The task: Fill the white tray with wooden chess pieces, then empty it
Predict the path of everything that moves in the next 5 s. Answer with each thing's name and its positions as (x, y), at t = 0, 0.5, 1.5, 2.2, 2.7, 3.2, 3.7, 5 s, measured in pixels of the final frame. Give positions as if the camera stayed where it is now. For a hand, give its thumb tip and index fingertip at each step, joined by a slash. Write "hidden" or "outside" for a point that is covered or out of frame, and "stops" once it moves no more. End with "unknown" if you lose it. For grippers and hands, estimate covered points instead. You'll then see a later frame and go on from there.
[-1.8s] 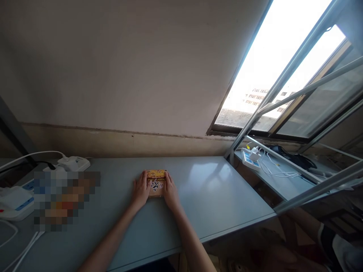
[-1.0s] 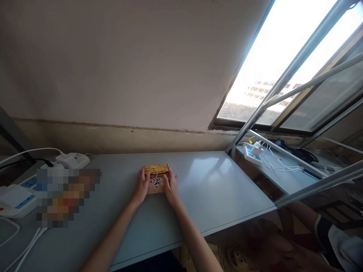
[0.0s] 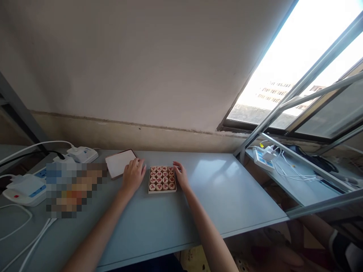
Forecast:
red-marked wooden chess piece: (171, 169) (172, 168) (182, 165) (190, 165) (197, 164) stops
red-marked wooden chess piece: (171, 175) (171, 175) (171, 175) (179, 170) hidden hidden hidden hidden
red-marked wooden chess piece: (171, 180) (171, 180) (171, 180) (171, 180) (172, 180) (179, 177) (180, 172) hidden
red-marked wooden chess piece: (172, 186) (172, 186) (172, 186) (172, 186) (172, 186) (172, 186) (172, 186) (181, 177)
left hand: (146, 166)/(145, 161) (150, 167)/(152, 168) stops
right hand: (175, 166)/(172, 163) (171, 167)/(169, 165) (182, 163)/(181, 161) (177, 171)/(179, 170) (173, 179)/(173, 176) (177, 177)/(179, 175) (178, 175)/(178, 173) (177, 169)/(178, 161)

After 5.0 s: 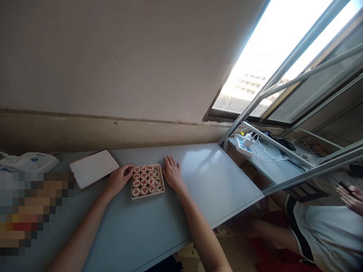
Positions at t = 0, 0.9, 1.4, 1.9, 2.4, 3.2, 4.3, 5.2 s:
red-marked wooden chess piece: (168, 175) (188, 173) (188, 173) (188, 173) (188, 173) (188, 173) (188, 173) hidden
red-marked wooden chess piece: (150, 168) (150, 169) (177, 159) (180, 160) (180, 160) (180, 160) (180, 160) hidden
red-marked wooden chess piece: (151, 175) (151, 175) (151, 175) (151, 174) (165, 165) (179, 166) (179, 166) hidden
red-marked wooden chess piece: (151, 181) (151, 181) (151, 181) (151, 181) (151, 181) (154, 179) (179, 171) hidden
right hand: (164, 166)/(164, 157) (154, 171)/(145, 166) (177, 160)/(174, 159) (154, 178)/(148, 174) (164, 168)/(164, 164) (157, 180)/(154, 174) (150, 192)/(149, 188) (169, 164)/(167, 154)

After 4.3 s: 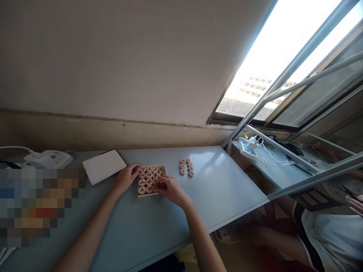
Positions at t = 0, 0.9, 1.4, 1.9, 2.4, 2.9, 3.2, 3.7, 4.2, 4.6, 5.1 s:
red-marked wooden chess piece: (148, 169) (148, 169) (148, 169) (148, 169) (177, 162) (188, 160) (188, 160) hidden hidden hidden hidden
red-marked wooden chess piece: (148, 175) (148, 175) (148, 175) (148, 175) (148, 175) (148, 175) (149, 174) (187, 164) hidden hidden hidden
red-marked wooden chess piece: (148, 182) (148, 182) (148, 182) (148, 182) (148, 182) (148, 182) (148, 182) (148, 182) (148, 181) (163, 170) hidden
right hand: (155, 190)/(154, 186) (172, 164)/(170, 156) (187, 163)/(181, 156) (152, 172)/(145, 166) (177, 161)/(176, 160) (162, 169)/(157, 163) (151, 177)/(147, 172) (188, 164)/(187, 162) (153, 185)/(143, 182) (164, 174)/(161, 170) (182, 169)/(178, 164)

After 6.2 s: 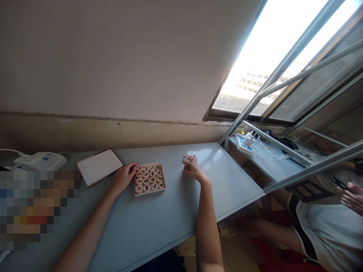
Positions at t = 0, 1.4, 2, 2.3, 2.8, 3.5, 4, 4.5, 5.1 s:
red-marked wooden chess piece: (140, 168) (140, 168) (187, 158) (189, 160) (189, 160) hidden hidden hidden hidden
red-marked wooden chess piece: (140, 175) (140, 175) (140, 175) (140, 175) (144, 173) (188, 165) (188, 165) hidden hidden
red-marked wooden chess piece: (139, 181) (139, 181) (139, 181) (139, 181) (139, 181) (139, 181) (145, 178) (187, 168) hidden
right hand: (185, 169)/(182, 168) (143, 169)/(141, 165) (187, 159)/(184, 156) (149, 174)/(143, 168) (144, 176)/(142, 170) (169, 169)/(163, 165) (149, 180)/(146, 176) (188, 169)/(184, 169) (143, 187)/(134, 187)

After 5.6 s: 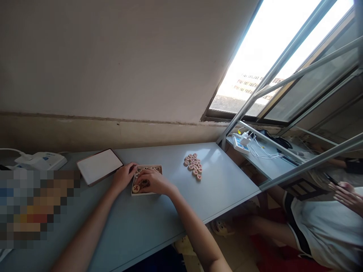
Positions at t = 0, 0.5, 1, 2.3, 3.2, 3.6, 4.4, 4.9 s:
red-marked wooden chess piece: (136, 188) (187, 173) hidden hidden hidden hidden hidden hidden
black-marked wooden chess piece: (157, 168) (157, 168) (157, 168) (157, 168) (159, 169) (168, 160) (183, 160) (183, 160)
right hand: (139, 190)/(137, 184) (186, 174)/(187, 171) (190, 172)/(190, 161) (157, 171)/(155, 167) (158, 170)/(158, 169) (170, 159)/(166, 160) (166, 168)/(163, 167) (156, 176)/(157, 172)

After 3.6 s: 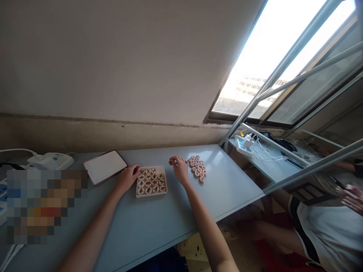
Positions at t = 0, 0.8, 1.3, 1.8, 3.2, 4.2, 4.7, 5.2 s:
black-marked wooden chess piece: (172, 162) (186, 161) (186, 161) hidden hidden hidden hidden hidden
black-marked wooden chess piece: (161, 176) (161, 176) (162, 176) (180, 169) hidden hidden hidden hidden
black-marked wooden chess piece: (162, 182) (162, 182) (162, 182) (162, 182) (162, 181) (188, 167) hidden hidden
black-marked wooden chess piece: (163, 189) (163, 189) (163, 189) (163, 189) (163, 189) (163, 189) (161, 188) (178, 177)
right hand: (173, 161)/(169, 161) (169, 169)/(166, 168) (160, 177)/(161, 173) (180, 167)/(180, 166) (159, 184)/(160, 181) (187, 168)/(187, 165) (161, 189)/(160, 188) (177, 177)/(177, 177)

